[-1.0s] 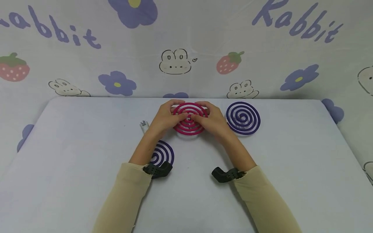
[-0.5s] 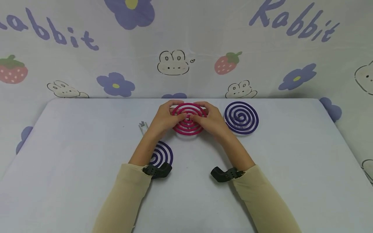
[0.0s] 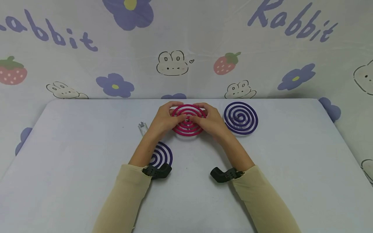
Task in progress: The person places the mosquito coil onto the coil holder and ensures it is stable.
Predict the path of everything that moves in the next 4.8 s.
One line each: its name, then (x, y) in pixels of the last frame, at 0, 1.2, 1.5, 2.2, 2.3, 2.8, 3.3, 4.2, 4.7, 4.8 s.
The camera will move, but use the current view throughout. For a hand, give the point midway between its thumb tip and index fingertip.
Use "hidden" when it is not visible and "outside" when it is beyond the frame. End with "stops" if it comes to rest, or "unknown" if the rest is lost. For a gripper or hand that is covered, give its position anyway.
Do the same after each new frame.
left hand: (188, 110) (188, 111) (189, 111) (187, 110) (188, 110) (187, 109) (187, 110) (182, 106) (166, 112) (163, 116)
right hand: (195, 112) (195, 112) (195, 112) (194, 112) (195, 113) (195, 112) (197, 112) (197, 105) (187, 108) (185, 110)

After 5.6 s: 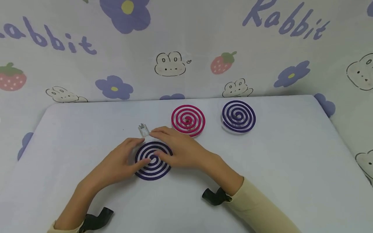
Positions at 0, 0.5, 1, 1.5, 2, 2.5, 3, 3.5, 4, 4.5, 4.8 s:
purple spiral mosquito coil: (153, 161) (153, 161) (153, 162) (153, 162) (152, 161) (148, 154) (142, 146) (140, 130) (139, 119) stops
left hand: (153, 148) (152, 161) (152, 160) (153, 160) (153, 159) (150, 152) (145, 145) (143, 132) (143, 122) (136, 118) (137, 115)
right hand: (159, 142) (158, 157) (161, 159) (163, 157) (161, 156) (158, 150) (153, 143) (152, 129) (149, 119) (149, 112) (148, 112)

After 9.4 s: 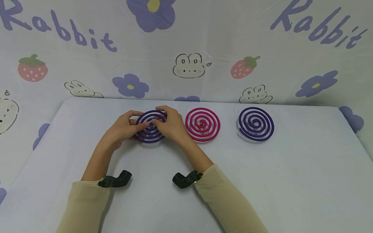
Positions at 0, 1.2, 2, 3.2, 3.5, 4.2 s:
right hand: (161, 114) (161, 116) (161, 116) (163, 115) (161, 112) (179, 110)

